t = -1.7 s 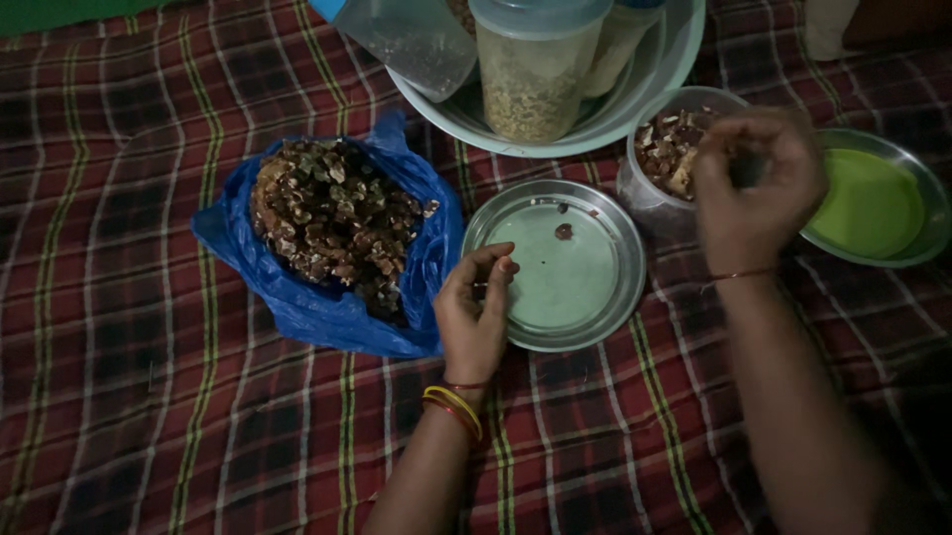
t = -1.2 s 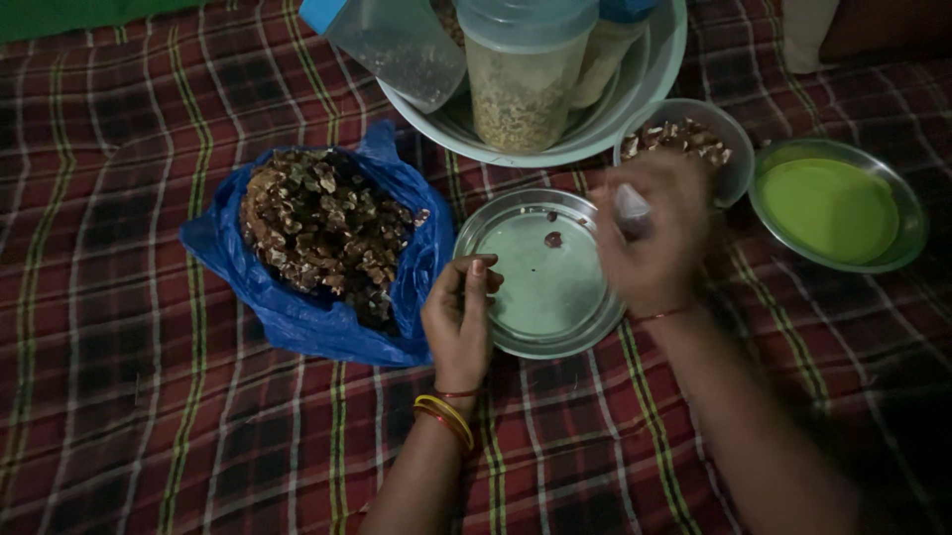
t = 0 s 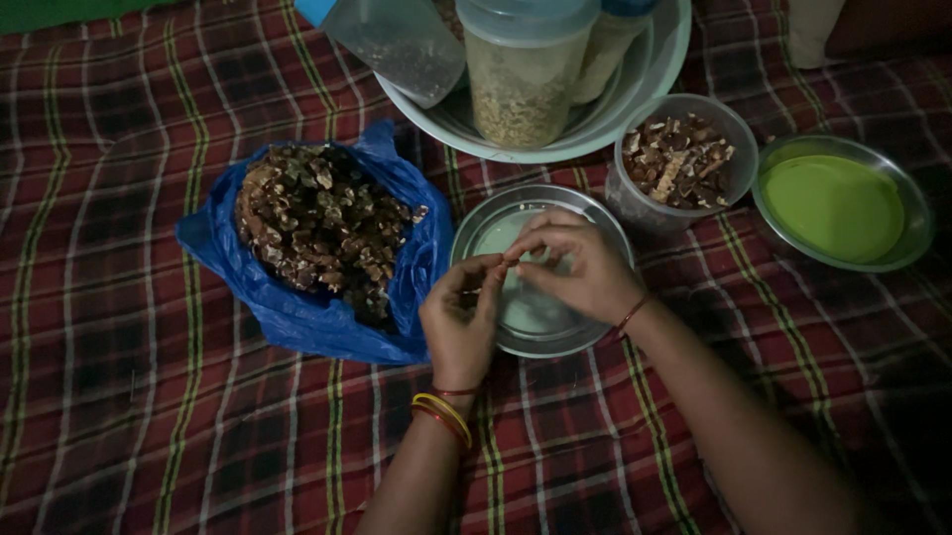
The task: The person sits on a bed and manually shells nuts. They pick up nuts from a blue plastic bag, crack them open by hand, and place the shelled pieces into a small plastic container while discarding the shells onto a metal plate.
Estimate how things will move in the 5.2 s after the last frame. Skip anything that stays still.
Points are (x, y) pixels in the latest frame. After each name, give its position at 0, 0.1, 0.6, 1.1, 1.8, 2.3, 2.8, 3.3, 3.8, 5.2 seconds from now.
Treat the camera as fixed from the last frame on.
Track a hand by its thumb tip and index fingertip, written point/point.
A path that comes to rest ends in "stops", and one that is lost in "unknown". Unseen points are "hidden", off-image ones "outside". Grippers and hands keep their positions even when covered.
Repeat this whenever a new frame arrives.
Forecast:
left hand: (499, 270)/(498, 260) (498, 269)/(495, 257) (502, 275)/(498, 265) (503, 277)/(497, 259) (490, 287)/(489, 274) (482, 278)/(481, 265) (487, 277)/(494, 260) (489, 285)/(489, 269) (484, 274)/(490, 261) (369, 255)/(365, 240)
right hand: (518, 273)/(512, 257) (517, 273)/(508, 258) (518, 275)/(506, 238) (518, 279)/(504, 252) (508, 290)/(493, 263) (504, 284)/(491, 258) (517, 273)/(506, 251) (509, 283)/(498, 261) (517, 270)/(505, 234) (466, 192)/(455, 174)

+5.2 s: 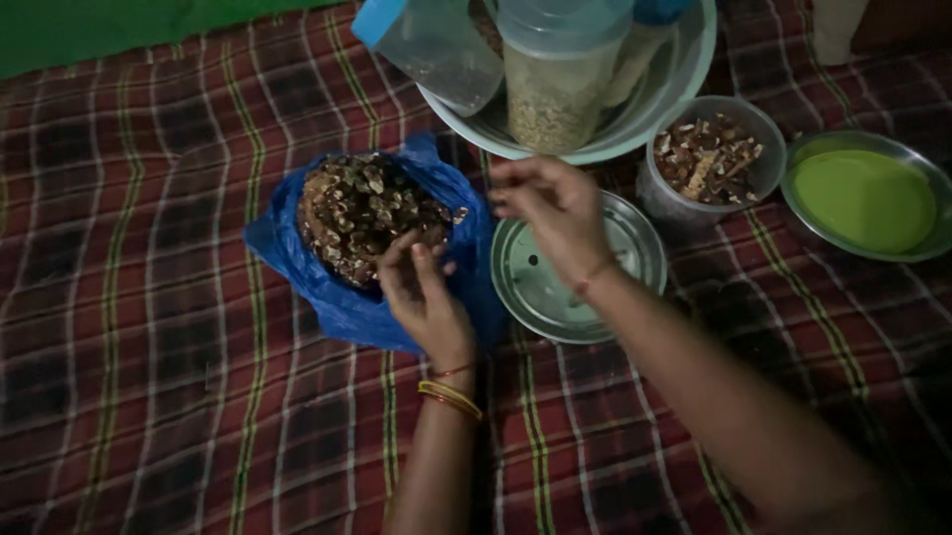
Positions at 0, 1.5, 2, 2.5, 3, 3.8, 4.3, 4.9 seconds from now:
blue plastic bag of brown nuts: (369, 244) (369, 244) (369, 244) (369, 244) (369, 244) (354, 205) (387, 198) (411, 240)
left hand: (419, 249)/(414, 236) (547, 289)/(525, 275) (550, 289)/(544, 261) (536, 275)/(510, 232) (456, 236)/(419, 200) (92, 177)/(133, 161) (310, 161)/(302, 139) (320, 177)/(331, 175)
right hand: (507, 190)/(497, 173) (659, 230)/(691, 241) (698, 176)/(708, 191) (693, 169)/(690, 144) (514, 201)/(519, 177) (458, 70)/(456, 62) (394, 148)/(381, 132) (415, 198)/(409, 191)

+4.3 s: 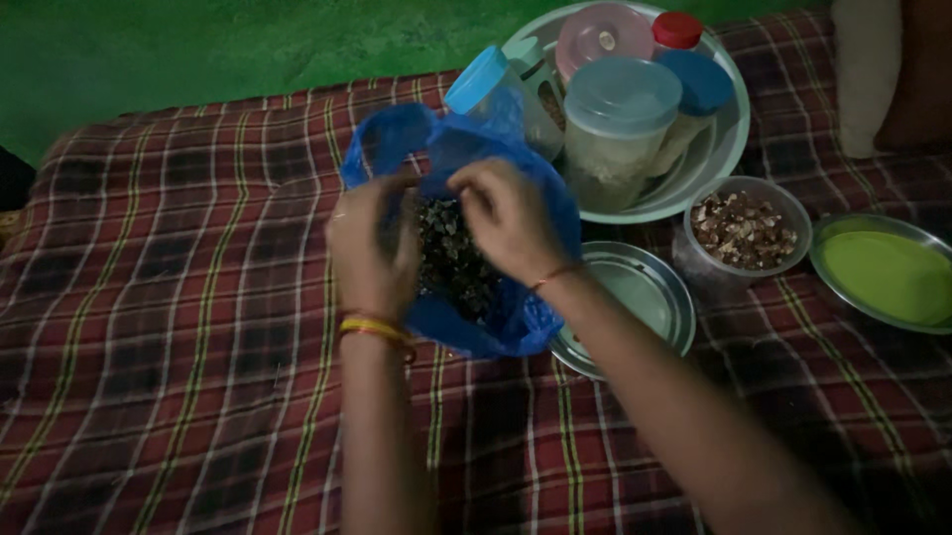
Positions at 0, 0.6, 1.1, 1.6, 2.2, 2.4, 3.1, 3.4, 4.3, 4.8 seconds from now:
blue plastic bag of brown nuts: (458, 238) (463, 277) (462, 277) (467, 278) (467, 273) stops
handful of brown nut pieces: hidden hidden hidden (469, 265) (642, 271) (656, 275) (631, 271) (628, 273) (631, 264) (643, 267)
left hand: (401, 202)/(396, 184) (395, 216)/(401, 214) (414, 219)/(408, 211) (418, 214)/(408, 210) (397, 212)/(365, 204) (484, 224)/(459, 207) (606, 277)/(596, 250) (620, 286)/(610, 244) (592, 266)/(594, 264) (605, 269)/(609, 255)
right hand: (469, 196)/(460, 183) (470, 241)/(464, 233) (468, 243)/(475, 228) (461, 267)/(464, 259) (633, 250)/(619, 253) (695, 242)/(649, 256) (663, 277)/(644, 256) (649, 276)/(637, 259) (680, 260)/(663, 242) (662, 277)/(649, 248)

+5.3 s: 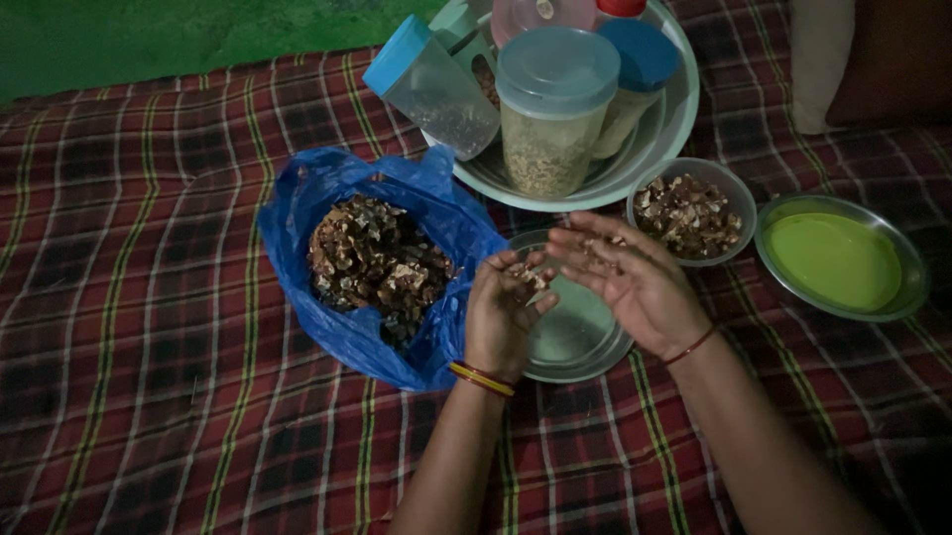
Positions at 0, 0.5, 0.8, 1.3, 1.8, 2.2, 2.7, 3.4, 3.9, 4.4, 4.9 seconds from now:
handful of brown nut pieces: (547, 269) (552, 278) (548, 269) (552, 267) (553, 270) (553, 273) (555, 274) (557, 278) (551, 276) (554, 283) (572, 265)
left hand: (511, 269)/(515, 256) (565, 278)/(551, 255) (535, 261)/(535, 243) (537, 271)/(526, 228) (546, 270)/(547, 249) (545, 271)/(552, 262) (545, 269)/(552, 263) (530, 273)/(540, 266) (522, 272)/(530, 270) (531, 275)/(539, 269) (519, 276)/(522, 270)
right hand: (602, 241)/(574, 217) (591, 249)/(554, 223) (603, 236)/(574, 235) (583, 263)/(571, 245) (582, 264)/(572, 247) (582, 267)/(571, 250) (585, 267)/(571, 251) (590, 258)/(566, 233) (571, 272)/(557, 238) (572, 272)/(564, 236) (576, 270)/(575, 222)

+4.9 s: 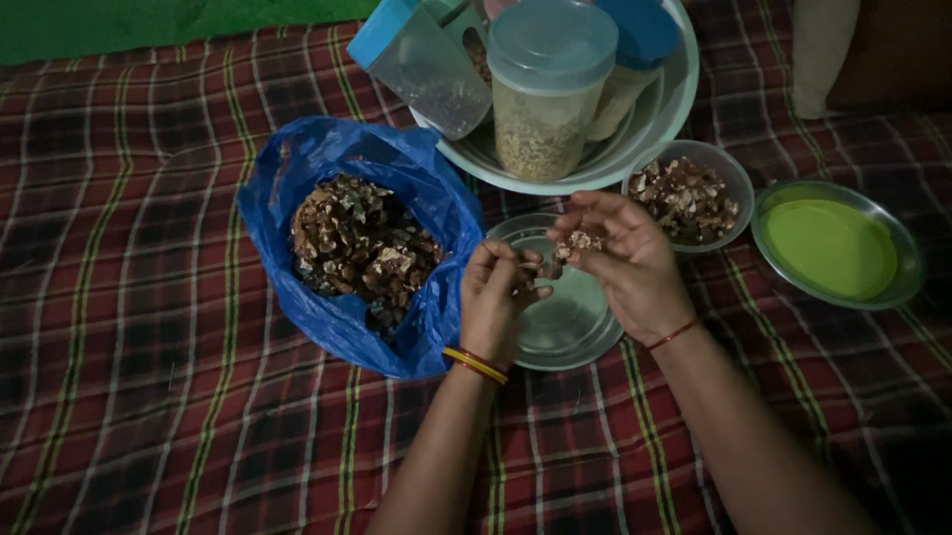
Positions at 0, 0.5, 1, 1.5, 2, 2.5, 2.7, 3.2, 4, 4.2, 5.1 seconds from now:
handful of brown nut pieces: (568, 248) (566, 246) (570, 240) (547, 254) (547, 269) (548, 265) (581, 233) hidden hidden hidden hidden
left hand: (514, 258)/(517, 253) (547, 255)/(546, 254) (560, 263)/(533, 245) (518, 243)/(544, 248) (515, 252)/(522, 238) (536, 254)/(539, 238) (569, 223)/(580, 220) (721, 201)/(701, 143) (555, 207)/(557, 197) (538, 231)/(539, 222) (673, 155)/(677, 138)
right hand: (573, 253)/(573, 203) (582, 241)/(586, 198) (590, 233)/(600, 191) (587, 229)/(584, 196) (626, 207)/(579, 194) (635, 202)/(596, 171) (793, 147)/(740, 129) (865, 134)/(808, 118) (790, 125)/(785, 116) (730, 137)/(730, 126) (782, 135)/(784, 126)

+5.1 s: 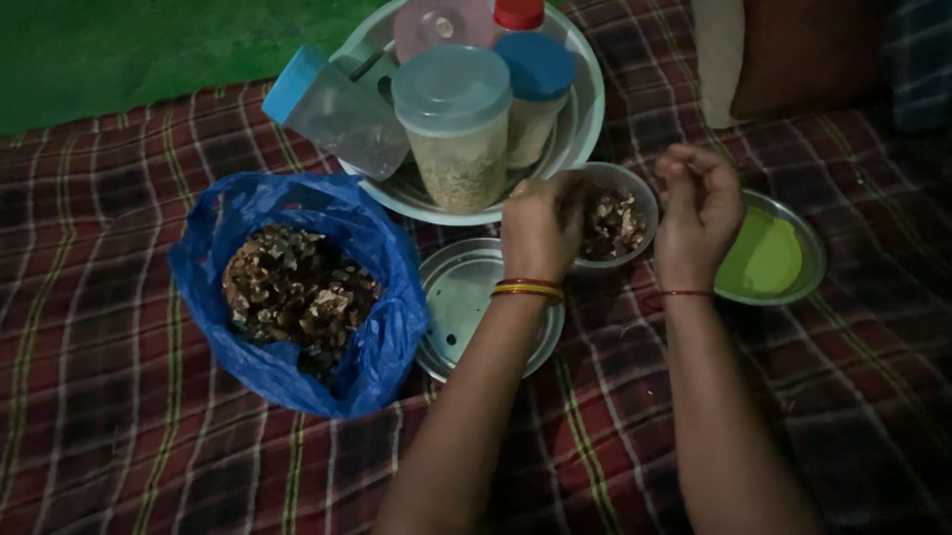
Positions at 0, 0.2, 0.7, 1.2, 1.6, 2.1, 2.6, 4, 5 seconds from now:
blue plastic bag of brown nuts: (297, 291) (297, 291) (297, 291) (304, 307) (261, 325) (307, 321) (310, 312) (300, 328) (277, 320)
clump of brown nut pieces: hidden hidden hidden hidden hidden (341, 333) (351, 331) (383, 319) (477, 305)
left hand: (581, 188)/(583, 172) (576, 204)/(574, 175) (374, 224)/(345, 201) (240, 317)/(182, 299) (233, 305)/(207, 287) (287, 417)/(199, 308) (283, 402)/(187, 300) (306, 322)/(206, 256) (476, 322)/(467, 294)
right hand: (678, 162)/(679, 153) (677, 158)/(659, 151) (551, 220)/(577, 187) (547, 234)/(569, 192) (316, 305)/(311, 272) (349, 365)/(333, 292) (353, 353)/(346, 312) (389, 342)/(373, 317) (490, 322)/(487, 282)

